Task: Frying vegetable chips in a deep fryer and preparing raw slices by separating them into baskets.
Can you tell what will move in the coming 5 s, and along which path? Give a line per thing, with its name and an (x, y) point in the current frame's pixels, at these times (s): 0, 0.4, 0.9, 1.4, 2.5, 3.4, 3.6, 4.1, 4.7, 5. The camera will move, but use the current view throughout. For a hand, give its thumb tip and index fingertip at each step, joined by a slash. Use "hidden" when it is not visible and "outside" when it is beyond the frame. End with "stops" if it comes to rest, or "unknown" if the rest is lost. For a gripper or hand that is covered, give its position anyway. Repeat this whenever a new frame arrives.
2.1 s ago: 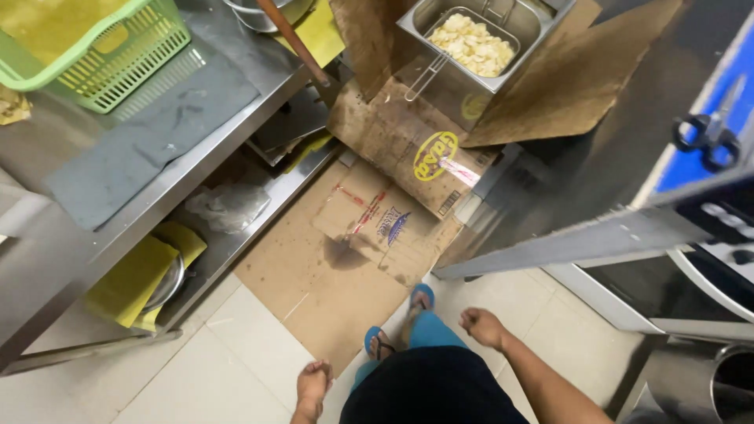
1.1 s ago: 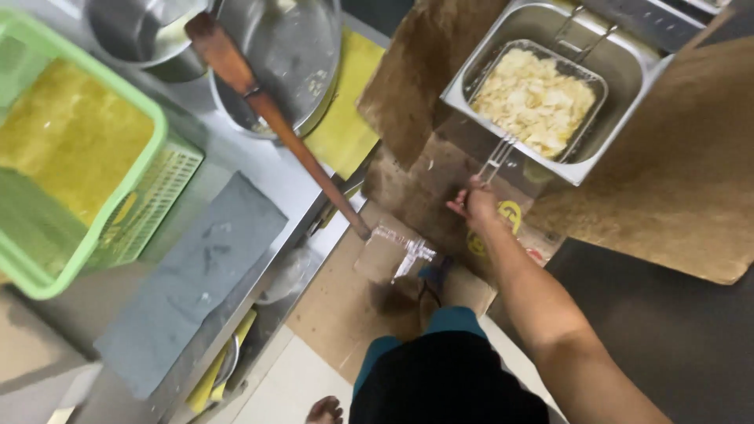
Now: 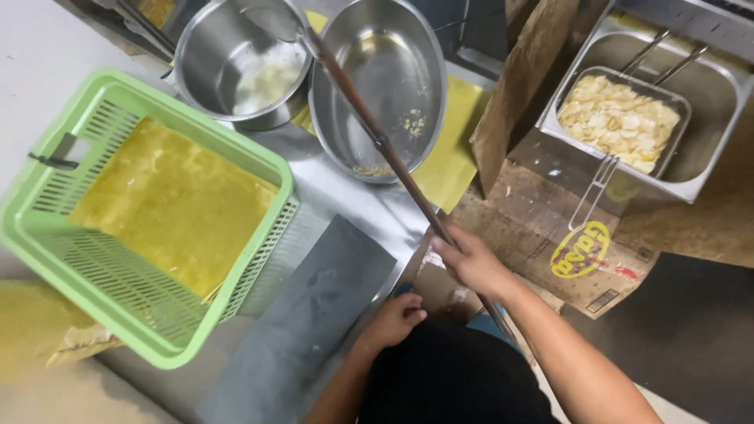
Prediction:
long wooden-handled mesh skimmer: (386, 150) (668, 199) (725, 259) outside (746, 234) (724, 227) (729, 241) (737, 236) (742, 231) (707, 223)
left hand: (423, 314)/(419, 300) (449, 303)/(445, 295) (539, 281)/(534, 276) (580, 239)/(581, 226) (544, 261)/(559, 253) (565, 265)/(573, 252) (568, 263)/(594, 231) (576, 257)/(590, 220) stops
right hand: (435, 242)/(433, 237) (692, 333)/(695, 306) outside outside outside outside outside outside outside outside

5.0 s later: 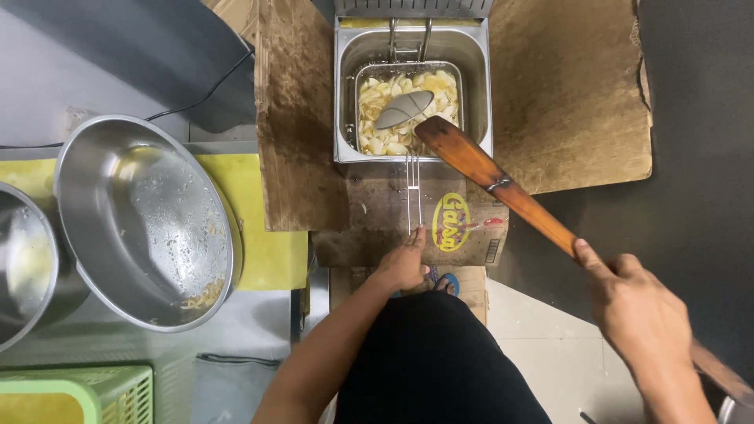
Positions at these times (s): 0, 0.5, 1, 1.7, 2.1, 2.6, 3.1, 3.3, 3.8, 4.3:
long wooden-handled mesh skimmer: (503, 186) (502, 183) (505, 183) (548, 189) (516, 184) (509, 181) (541, 208) (517, 194) (523, 206) (530, 201)
right hand: (607, 289)/(584, 241) (606, 285)/(579, 237) (579, 284)/(574, 244) (629, 308)/(624, 261) (584, 290)/(581, 249) (571, 284)/(566, 245) (626, 329)/(621, 280) (589, 307)/(585, 265) (598, 324)/(598, 282) (603, 316)/(598, 276)

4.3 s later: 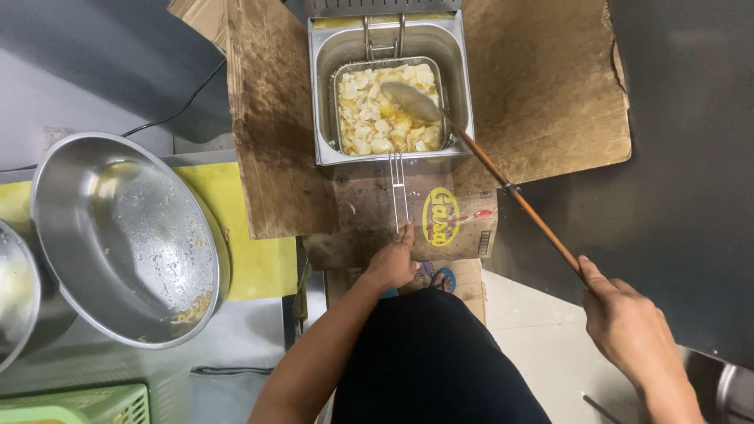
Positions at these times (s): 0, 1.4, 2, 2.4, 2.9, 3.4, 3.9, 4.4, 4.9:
long wooden-handled mesh skimmer: (511, 191) (496, 197) (488, 202) (484, 191) (481, 191) (483, 179) (468, 168) (470, 176) (492, 180)
right hand: (589, 300)/(583, 261) (584, 307)/(579, 264) (579, 300)/(572, 263) (578, 292)/(566, 250) (585, 294)/(564, 248) (575, 286)/(562, 243) (566, 279)/(538, 228) (560, 289)/(537, 235) (565, 285)/(557, 248)

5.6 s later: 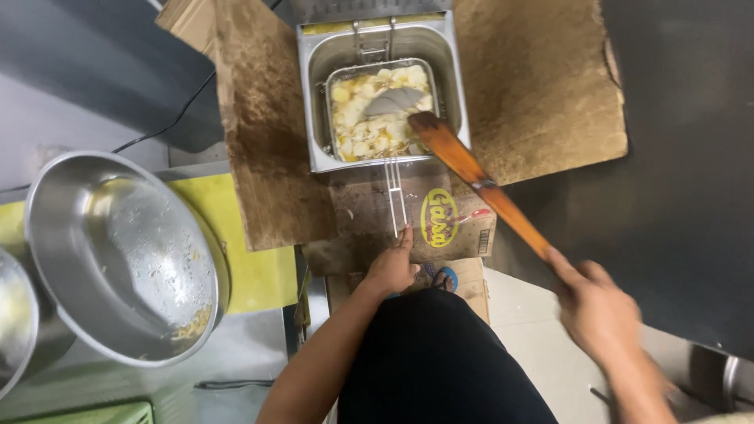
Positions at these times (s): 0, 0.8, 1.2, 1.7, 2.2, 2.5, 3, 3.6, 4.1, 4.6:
long wooden-handled mesh skimmer: (487, 187) (493, 183) (512, 198) (507, 198) (514, 194) (483, 186) (492, 205) (489, 219) (469, 211) (467, 204)
left hand: (418, 268)/(407, 225) (418, 268)/(406, 226) (418, 267)/(407, 225) (418, 267)/(407, 225) (418, 268)/(406, 225) (416, 273)/(408, 229) (412, 279)/(408, 238) (398, 289)/(410, 246) (386, 290)/(401, 253) (375, 285)/(402, 256)
right hand: (560, 288)/(553, 250) (557, 288)/(551, 249) (589, 313)/(585, 267) (582, 312)/(579, 268) (575, 310)/(576, 267) (550, 296)/(549, 256) (563, 323)/(564, 279) (555, 339)/(559, 297) (513, 331)/(521, 289) (503, 321)/(512, 280)

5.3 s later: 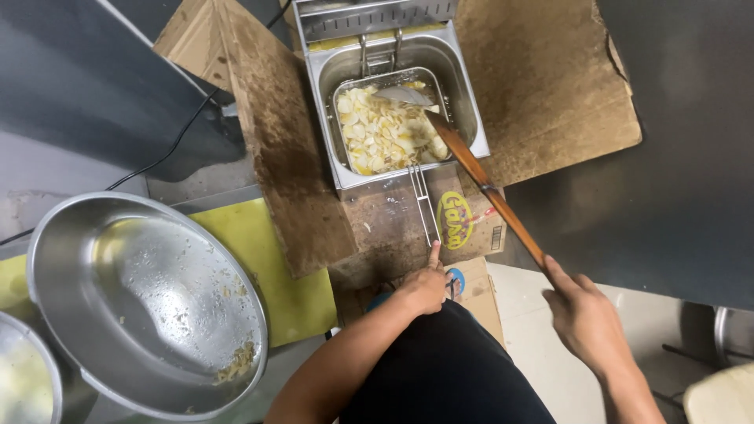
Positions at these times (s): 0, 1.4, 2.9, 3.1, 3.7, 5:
long wooden-handled mesh skimmer: (490, 191) (522, 191) (511, 177) (512, 172) (519, 184) (257, 236)
left hand: (423, 296)/(443, 263) (468, 307)/(455, 274) (372, 372)/(364, 360) (353, 383)/(347, 373) outside outside
right hand: (553, 296)/(552, 258) (628, 304)/(618, 267) (637, 287)/(613, 249) (623, 286)/(604, 250) (571, 312)/(573, 277) (336, 375)/(311, 351)

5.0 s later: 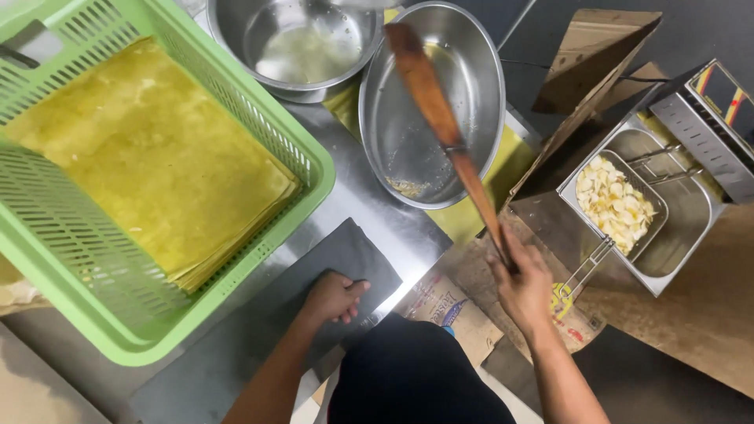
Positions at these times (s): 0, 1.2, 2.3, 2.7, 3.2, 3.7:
long wooden-handled mesh skimmer: (456, 151) (369, 129) (369, 129) (369, 129) hidden hidden
left hand: (365, 284)/(356, 303) (360, 279)/(343, 299) (369, 390)/(364, 398) (415, 401)/(410, 402) unknown
right hand: (488, 259)/(502, 229) outside outside outside unknown

